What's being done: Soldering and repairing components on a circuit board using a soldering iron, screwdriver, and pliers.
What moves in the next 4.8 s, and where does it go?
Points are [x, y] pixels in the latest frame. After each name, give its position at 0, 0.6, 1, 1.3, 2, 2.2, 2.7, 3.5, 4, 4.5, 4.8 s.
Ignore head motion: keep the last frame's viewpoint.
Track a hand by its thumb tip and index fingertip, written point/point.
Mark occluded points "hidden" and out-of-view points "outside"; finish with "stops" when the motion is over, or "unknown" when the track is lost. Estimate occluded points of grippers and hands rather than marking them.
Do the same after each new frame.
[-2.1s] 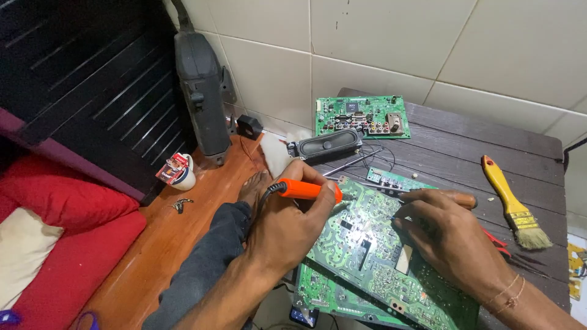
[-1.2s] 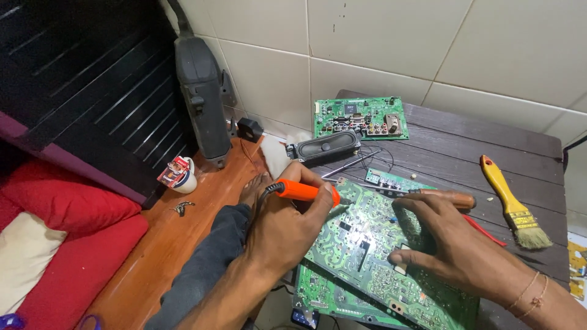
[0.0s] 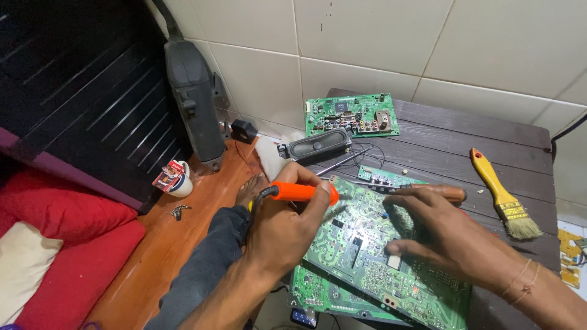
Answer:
small blue electronic component: hidden [493, 284] [473, 266] [457, 252] [420, 217] [406, 220] [398, 208] hidden hidden hidden hidden
right hand: [388, 253]/[388, 202] [508, 293]/[518, 293] [497, 285]/[505, 298] [509, 250]/[508, 250] [424, 232]/[420, 218] [412, 234]/[406, 225] [405, 220]/[403, 211] [394, 216]/[393, 200] [390, 221]/[387, 207] stops

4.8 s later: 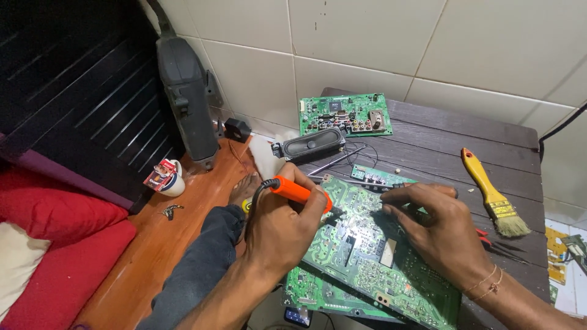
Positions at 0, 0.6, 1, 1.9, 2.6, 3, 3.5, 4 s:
orange soldering iron: [301, 193] [307, 198] [310, 199] [311, 202] [321, 207] [322, 210] [325, 210] [330, 214]
left hand: [317, 194]/[310, 197] [325, 196]/[316, 201] [329, 198]/[318, 204] [329, 199]/[317, 207] [336, 204]/[321, 209] [338, 205]/[325, 210] [340, 205]/[326, 213] [345, 211]/[329, 213]
right hand: [388, 216]/[386, 205] [387, 222]/[384, 207] [387, 224]/[380, 206] [385, 226]/[380, 208] [378, 231]/[370, 217] [382, 229]/[375, 213] [385, 219]/[382, 205] [386, 218]/[381, 205]

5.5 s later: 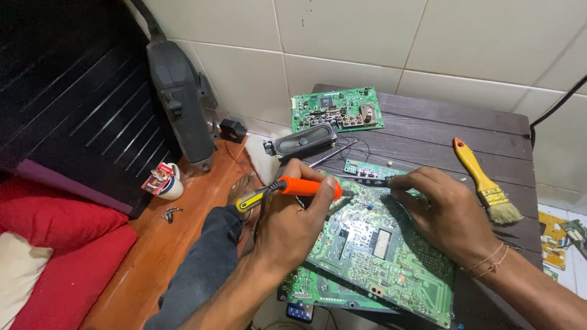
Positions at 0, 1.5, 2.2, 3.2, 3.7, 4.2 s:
orange soldering iron: [310, 188] [308, 189] [315, 191] [324, 175] [325, 174] [324, 168]
left hand: [331, 184]/[321, 187] [327, 182]/[320, 191] [333, 185]/[321, 191] [340, 171]/[326, 182] [342, 169]/[329, 181] [342, 165]/[328, 178]
right hand: [398, 197]/[393, 187] [394, 202]/[389, 189] [394, 204]/[389, 191] [387, 206]/[386, 193] stops

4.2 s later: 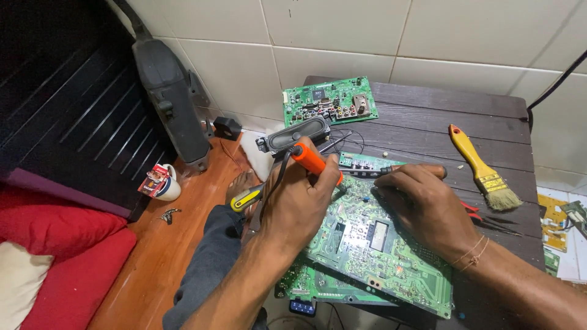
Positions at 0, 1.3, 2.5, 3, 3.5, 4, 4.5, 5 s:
orange soldering iron: [315, 163] [313, 173] [323, 183] [311, 178] stops
left hand: [332, 159]/[319, 172] [332, 166]/[320, 178] [341, 178]/[324, 186] [328, 171]/[318, 180] stops

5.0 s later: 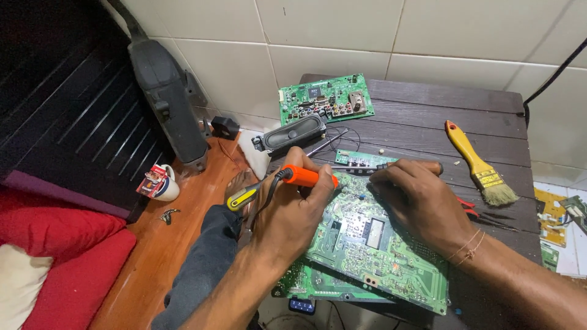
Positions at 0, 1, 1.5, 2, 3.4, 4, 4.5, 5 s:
left hand: [327, 170]/[314, 182] [334, 171]/[314, 184] [333, 171]/[313, 183] [324, 171]/[309, 185] [332, 172]/[314, 183] [339, 175]/[318, 183] [334, 171]/[317, 178] [337, 175]/[315, 182]

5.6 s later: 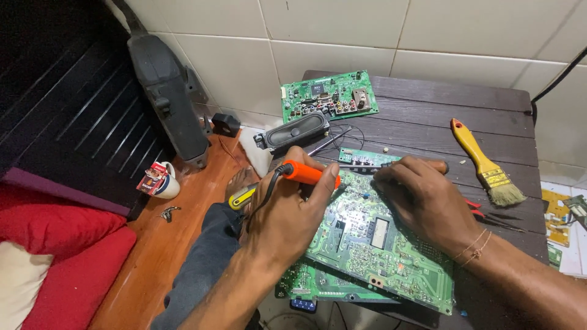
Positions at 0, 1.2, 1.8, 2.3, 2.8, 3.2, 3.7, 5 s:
orange soldering iron: [310, 175] [323, 172] [317, 171] [314, 166] [311, 166] [305, 171] [311, 174] [316, 177]
left hand: [332, 170]/[314, 182] [347, 171]/[321, 180] [339, 173]/[322, 177] [336, 169]/[321, 176] [332, 167]/[319, 184] [327, 165]/[312, 175] [333, 169]/[315, 179] [340, 175]/[322, 182]

